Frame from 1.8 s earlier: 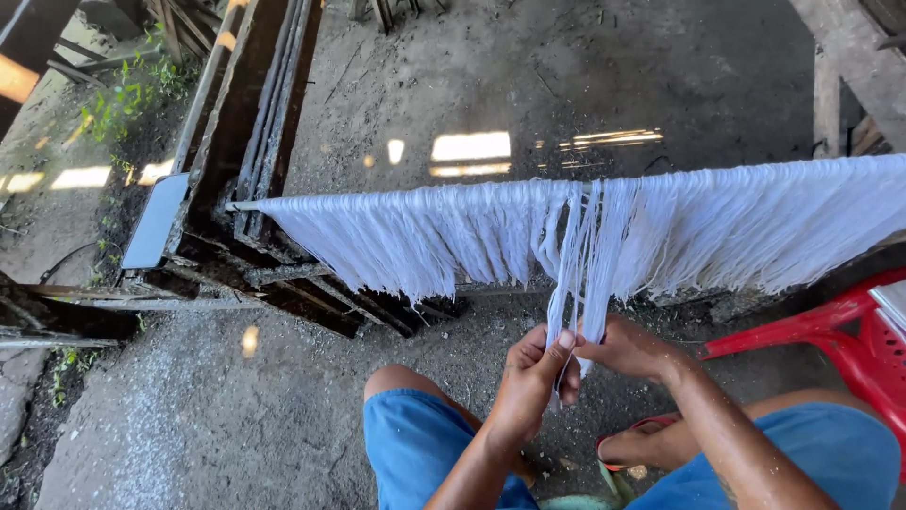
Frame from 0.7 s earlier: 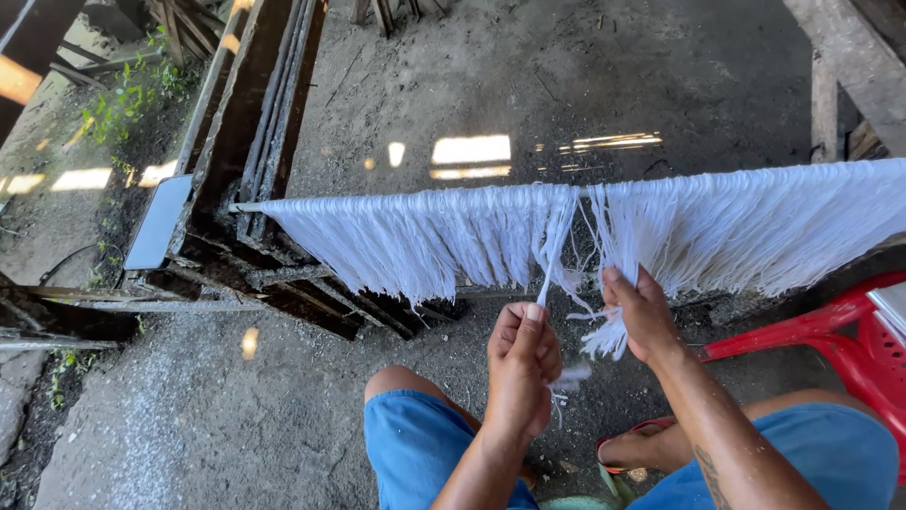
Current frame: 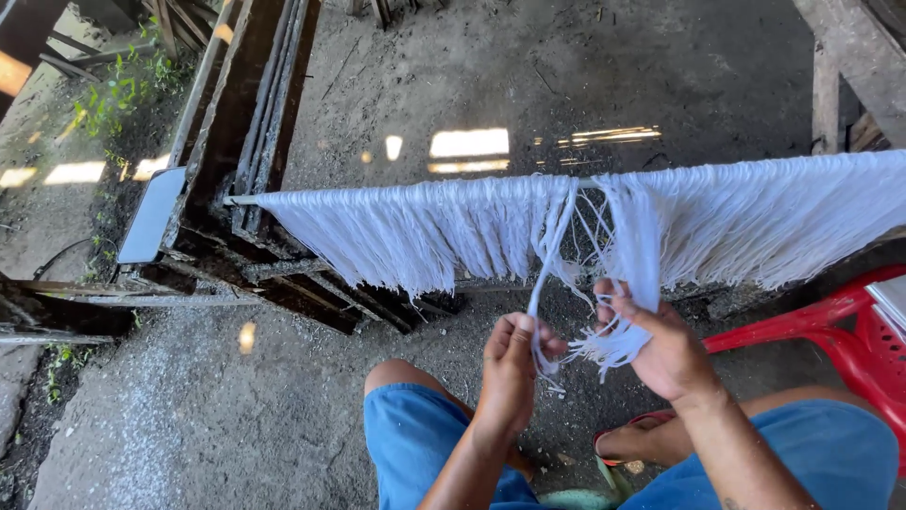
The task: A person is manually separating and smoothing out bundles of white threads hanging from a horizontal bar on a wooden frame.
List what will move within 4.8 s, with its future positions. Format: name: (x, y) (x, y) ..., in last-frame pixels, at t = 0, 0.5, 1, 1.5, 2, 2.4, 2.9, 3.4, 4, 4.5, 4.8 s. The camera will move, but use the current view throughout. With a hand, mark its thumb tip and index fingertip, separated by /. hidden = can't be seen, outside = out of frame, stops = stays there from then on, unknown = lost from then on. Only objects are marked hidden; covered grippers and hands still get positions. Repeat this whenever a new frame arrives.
left hand: (526, 320)/(536, 329) (568, 334)/(568, 336) (557, 329)/(556, 326) (571, 315)/(570, 318) (539, 313)/(543, 319) (569, 336)/(561, 345) (572, 316)/(575, 319) (559, 324)/(559, 331) (584, 344)/(576, 335) (570, 338)/(568, 337) (582, 307)/(582, 310)
right hand: (622, 308)/(617, 295) (574, 318)/(579, 323) (592, 315)/(581, 310) (583, 311)/(580, 312) (606, 295)/(606, 311) (586, 282)/(591, 289) (577, 322)/(580, 327) (598, 319)/(599, 320) (588, 325)/(589, 324) (589, 325)/(590, 325) (577, 322)/(579, 321)

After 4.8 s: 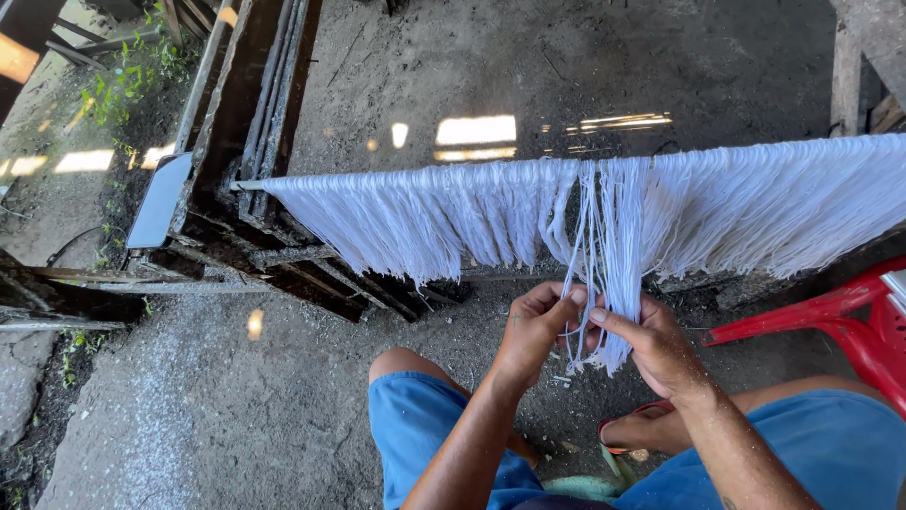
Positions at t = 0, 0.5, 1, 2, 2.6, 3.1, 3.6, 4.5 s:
bundle of white threads: (609, 249) (610, 238) (610, 236) (615, 228) (598, 228) (613, 238) (615, 229) (565, 205)
left hand: (590, 295)/(590, 299) (590, 278)/(589, 281) (583, 259)/(587, 273) (580, 245)/(586, 260) (556, 309)/(576, 322) (534, 297)/(545, 311) (566, 321)/(582, 327) (563, 180)/(568, 158)
right hand: (585, 311)/(587, 310) (584, 266)/(589, 272) (587, 273)/(595, 278) (623, 247)/(627, 243) (608, 243)/(599, 246) (592, 291)/(589, 300) (612, 261)/(613, 268) (557, 193)/(564, 187)

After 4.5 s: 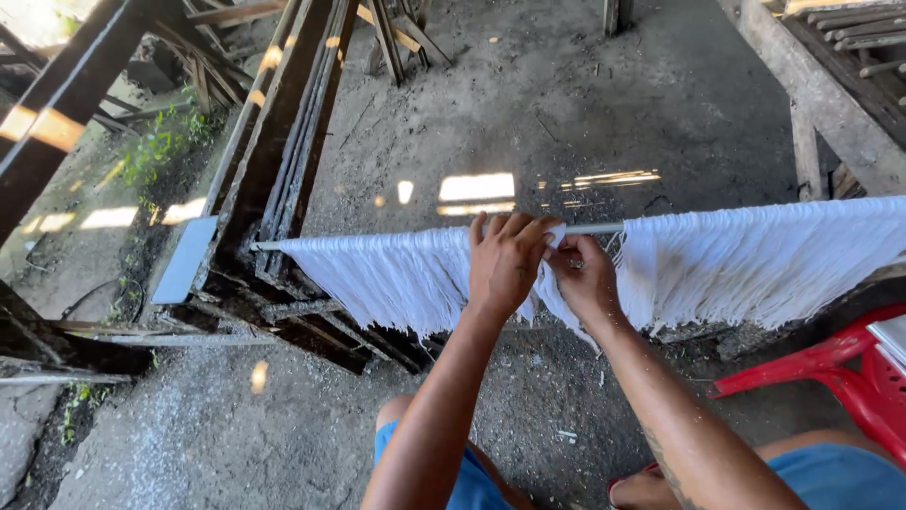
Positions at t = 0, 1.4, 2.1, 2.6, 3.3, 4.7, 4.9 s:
bundle of white threads: (555, 262) (578, 295) (573, 292) (575, 302) (602, 295) (601, 291) (582, 299)
left hand: (551, 240)/(555, 221) (569, 290)/(585, 311) (553, 333)/(571, 359) (566, 352)/(579, 385) (614, 325)/(592, 324) (599, 324)/(611, 357) (594, 335)/(580, 337)
right hand: (547, 251)/(554, 245) (572, 297)/(563, 304) (569, 318)/(571, 339) (586, 312)/(581, 325) (611, 302)/(604, 304) (608, 289)/(612, 302) (589, 333)/(585, 364)

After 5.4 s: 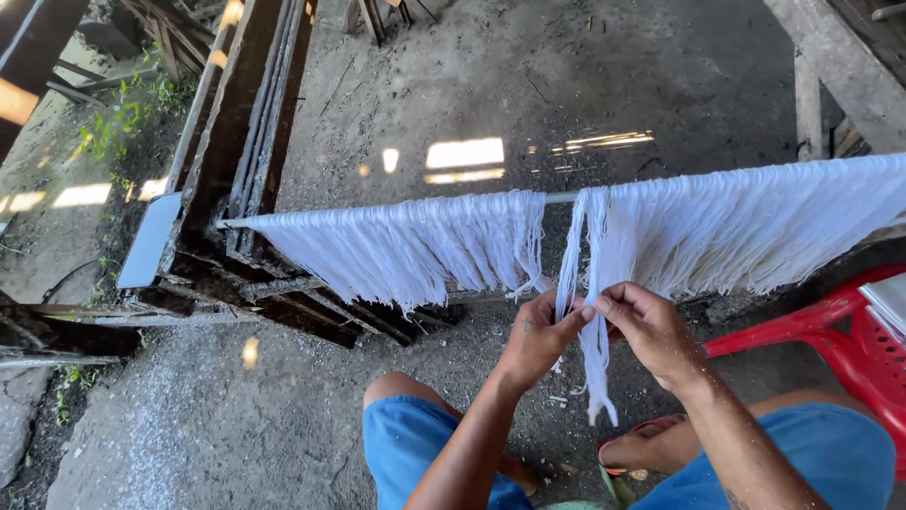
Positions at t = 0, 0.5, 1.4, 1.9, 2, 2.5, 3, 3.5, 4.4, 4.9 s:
bundle of white threads: (590, 269) (582, 276) (566, 267) (551, 259) (553, 260) (550, 260) (550, 270) (559, 271) (544, 283) (553, 278)
left hand: (594, 310)/(586, 313) (558, 302)/(565, 308) (562, 301)/(574, 311) (554, 301)/(579, 322) (551, 299)/(578, 322) (552, 298)/(581, 318) (559, 315)/(554, 325) (576, 310)/(571, 317) (553, 321)/(549, 334) (571, 321)/(568, 331)
right hand: (598, 297)/(592, 302) (635, 284)/(623, 292) (569, 299)/(563, 323) (551, 281)/(555, 289) (556, 283)/(559, 287) (571, 267)/(562, 274) (565, 316)/(569, 329) (584, 308)/(574, 306) (611, 289)/(617, 283) (575, 356)/(575, 372)

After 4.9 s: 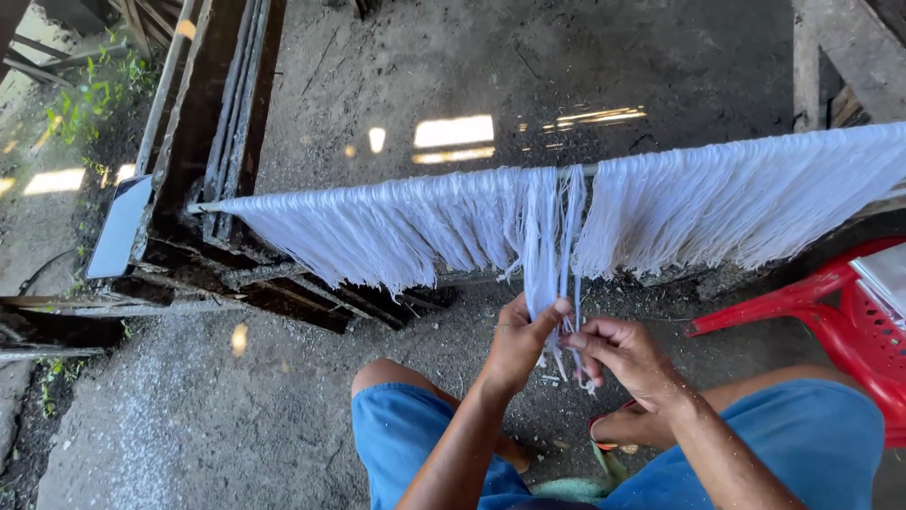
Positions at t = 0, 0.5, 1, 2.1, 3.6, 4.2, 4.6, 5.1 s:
left hand: (567, 302)/(564, 312) (575, 314)/(559, 308) (512, 296)/(516, 300) (537, 313)/(537, 317) (518, 300)/(515, 300) (557, 312)/(543, 309) (478, 291)/(487, 295) (536, 305)/(536, 295)
right hand: (571, 337)/(571, 354) (555, 296)/(546, 301) (601, 283)/(598, 290) (591, 285)/(604, 298) (558, 287)/(556, 292) (545, 287)/(541, 302) (621, 271)/(620, 285) (568, 289)/(574, 296)

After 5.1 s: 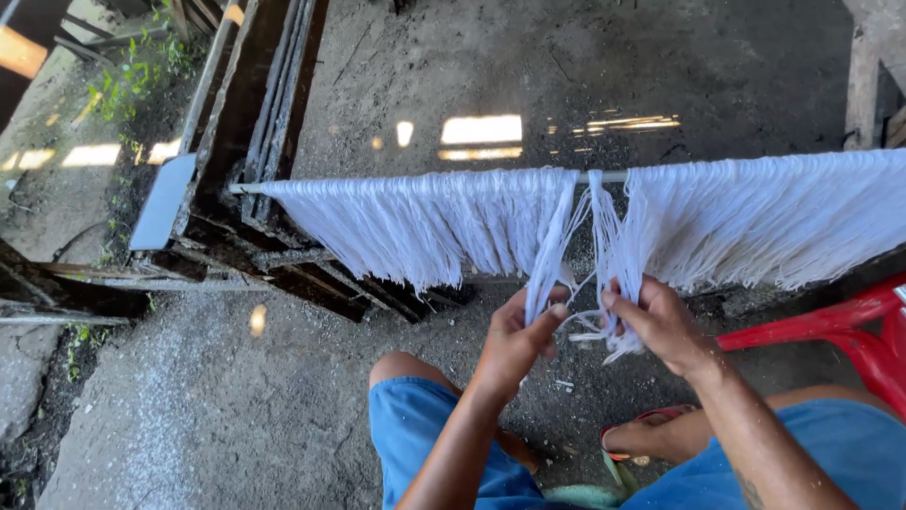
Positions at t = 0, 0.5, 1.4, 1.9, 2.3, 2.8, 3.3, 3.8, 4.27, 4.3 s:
left hand: (566, 307)/(566, 296) (565, 299)/(579, 314) (582, 311)/(585, 313) (578, 312)/(574, 320) (604, 312)/(596, 318) (558, 318)/(555, 332) (555, 304)/(554, 311) (535, 300)/(533, 322) (578, 302)/(576, 306) (585, 302)/(583, 306)
right hand: (597, 293)/(603, 301) (632, 275)/(634, 301) (601, 283)/(581, 279) (587, 307)/(578, 306) (597, 302)/(592, 305) (634, 280)/(626, 264) (574, 289)/(573, 293) (623, 252)/(624, 244) (577, 316)/(580, 319) (575, 318)/(578, 320)

